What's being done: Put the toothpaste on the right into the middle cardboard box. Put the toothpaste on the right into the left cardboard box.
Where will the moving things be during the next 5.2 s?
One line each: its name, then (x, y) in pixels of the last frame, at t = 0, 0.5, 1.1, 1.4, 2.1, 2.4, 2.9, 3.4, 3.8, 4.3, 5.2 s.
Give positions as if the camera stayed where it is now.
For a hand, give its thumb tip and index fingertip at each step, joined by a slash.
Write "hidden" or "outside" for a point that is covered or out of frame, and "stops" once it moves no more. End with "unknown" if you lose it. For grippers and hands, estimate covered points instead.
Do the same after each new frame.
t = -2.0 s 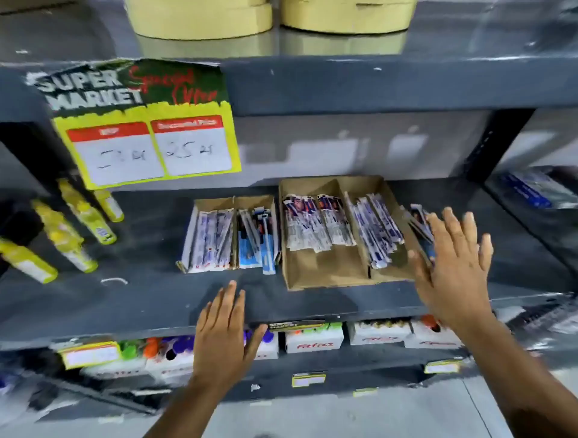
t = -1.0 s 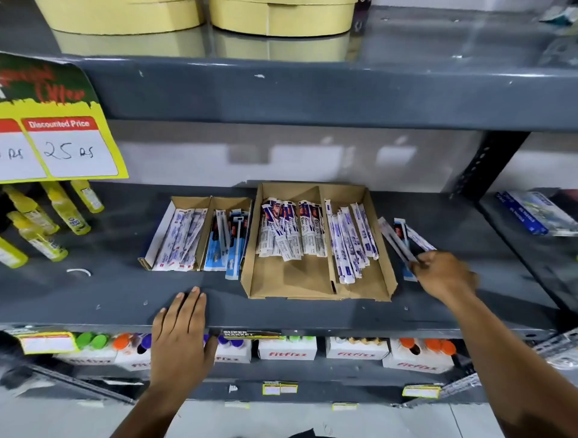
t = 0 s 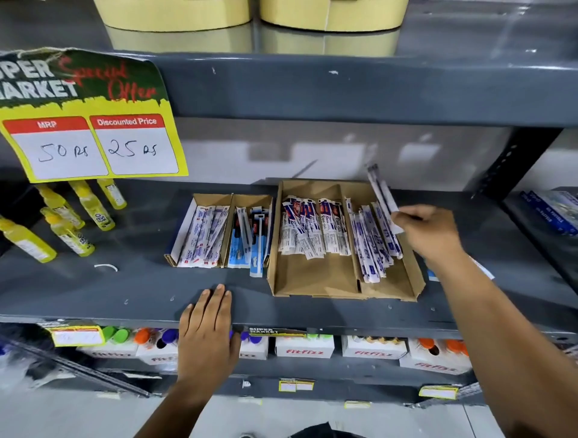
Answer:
white, purple and red toothpaste pack: (385, 199) (323, 198) (287, 227) (284, 242) (326, 219) (332, 214) (340, 227) (340, 227) (340, 227) (340, 227) hidden
light blue toothpaste pack: (433, 275) (433, 275) (433, 275) (433, 275) (433, 275) (433, 275) (431, 260) (429, 248) (423, 248) (427, 241) (367, 220)
left hand: (238, 335)/(226, 297) (233, 349)/(228, 299) (238, 341)/(228, 298) (237, 341)/(228, 298) (238, 343)/(227, 299) (238, 349)/(228, 301) (237, 331)/(225, 298) (240, 334)/(226, 299) stops
right hand: (393, 214)/(389, 211) (344, 219)/(342, 220) (321, 246)/(316, 246) (325, 241)/(323, 248) (334, 225)/(332, 224) (334, 247)/(324, 236) (373, 217)/(366, 207) (428, 259)/(443, 274) (431, 266)/(439, 270) (440, 260)/(440, 270) (376, 234)/(376, 229)

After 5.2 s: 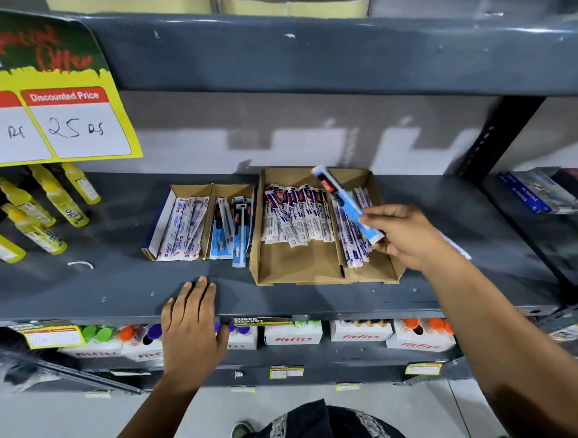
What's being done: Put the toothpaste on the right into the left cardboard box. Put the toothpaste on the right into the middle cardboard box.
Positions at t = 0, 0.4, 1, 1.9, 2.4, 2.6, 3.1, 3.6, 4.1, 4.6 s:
light blue toothpaste pack: (348, 204) (296, 226) (273, 224) (234, 226) (218, 227) stops
white and purple toothpaste pack: (452, 245) (452, 245) (452, 245) (452, 245) (452, 245) (452, 245) (452, 245) (420, 221) (430, 227) (444, 198)
left hand: (226, 327)/(210, 292) (225, 334)/(210, 292) (224, 333)/(210, 292) (225, 336)/(211, 293) (223, 346)/(212, 294) (223, 347)/(211, 294) (222, 349)/(212, 293) (222, 331)/(211, 293) (225, 332)/(210, 293) (227, 334)/(209, 294)
right hand: (358, 219)/(357, 214) (319, 231)/(315, 226) (292, 233)/(290, 231) (241, 235)/(235, 235) (230, 244)/(226, 240) (233, 242)/(235, 236) (258, 215)/(252, 207) (430, 232)/(436, 232) (458, 257)/(454, 259) (456, 227)/(450, 229)

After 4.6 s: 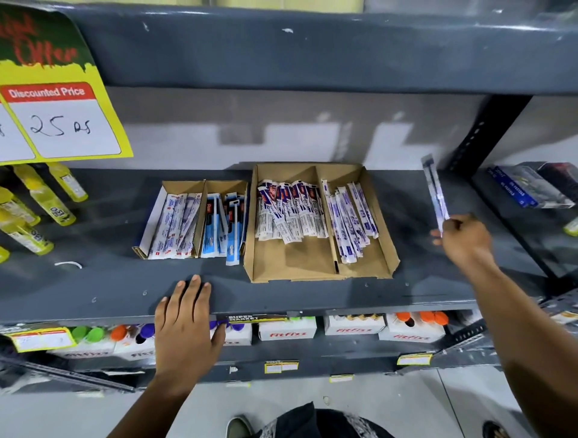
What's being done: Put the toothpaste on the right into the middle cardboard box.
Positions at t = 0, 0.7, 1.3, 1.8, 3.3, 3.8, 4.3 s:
white and purple toothpaste pack: (436, 193) (368, 218) (379, 221) (387, 217) (378, 213) (351, 214) (350, 223)
right hand: (448, 222)/(442, 224) (389, 221)/(385, 216) (398, 232)/(393, 233) (406, 226)/(414, 217) (388, 219)/(383, 215) (360, 229)/(364, 225) (360, 238)/(363, 245)

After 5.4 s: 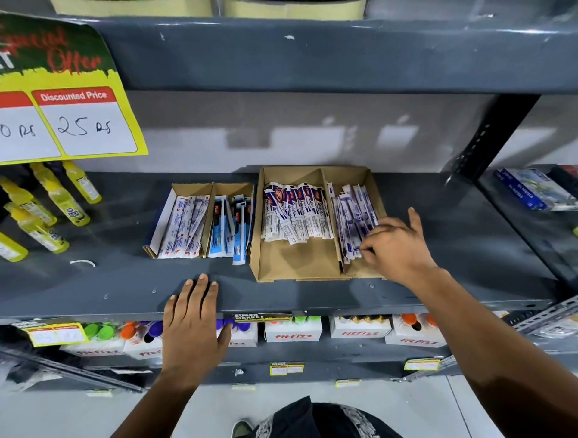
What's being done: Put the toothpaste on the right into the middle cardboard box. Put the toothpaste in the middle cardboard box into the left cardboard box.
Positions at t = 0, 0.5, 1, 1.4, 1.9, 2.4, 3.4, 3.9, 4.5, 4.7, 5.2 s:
white and purple toothpaste pack: (356, 223) (355, 222) (371, 213) hidden hidden hidden (385, 202) (359, 209) hidden hidden hidden
right hand: (364, 249)/(364, 252) (363, 253)/(354, 244) (382, 225)/(382, 212) (354, 235)/(358, 233) (358, 227)/(360, 228) (389, 227)/(391, 226) (391, 206)/(389, 197) (373, 221)/(375, 219) (358, 234)/(368, 237) (359, 234)/(367, 238) (364, 229)/(365, 226)

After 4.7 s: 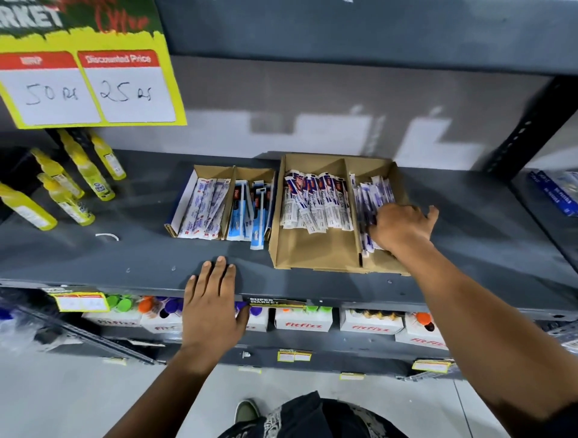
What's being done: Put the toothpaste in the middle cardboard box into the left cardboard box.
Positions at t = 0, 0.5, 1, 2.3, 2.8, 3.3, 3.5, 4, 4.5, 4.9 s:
white and purple toothpaste pack: hidden hidden (380, 196) (379, 195) (378, 195) (380, 207) (384, 210) (242, 192) (210, 201) (215, 212)
left hand: (245, 311)/(228, 272) (245, 316)/(228, 273) (239, 320)/(228, 274) (242, 319)/(228, 274) (242, 319)/(229, 273) (242, 321)/(229, 275) (241, 324)/(229, 276) (240, 327)/(230, 275) (229, 329)/(230, 272) (230, 331)/(229, 273)
right hand: (378, 228)/(386, 232) (384, 223)/(384, 220) (382, 220)/(395, 220) (389, 236)/(384, 235) (380, 229)/(385, 227) (375, 214)/(379, 208) (378, 209)/(382, 212) (235, 188)/(228, 187) (218, 200)/(215, 195) (223, 191)/(213, 186)

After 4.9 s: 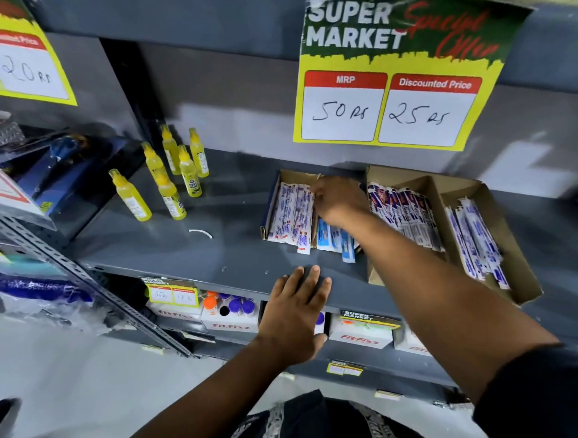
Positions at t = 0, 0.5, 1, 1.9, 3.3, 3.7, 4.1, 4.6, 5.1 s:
left hand: (325, 343)/(322, 283) (327, 341)/(323, 282) (330, 328)/(328, 270) (333, 329)/(328, 271) (330, 347)/(323, 282) (328, 346)/(320, 283) (330, 343)/(320, 284) (336, 331)/(324, 276) (344, 326)/(326, 273)
right hand: (322, 199)/(309, 193) (303, 249)/(301, 229) (351, 223)/(350, 210) (339, 235)/(348, 236) (360, 238)/(343, 207) (364, 224)/(353, 199) (407, 248)/(399, 243) (461, 226)/(459, 213) (488, 262)/(469, 238)

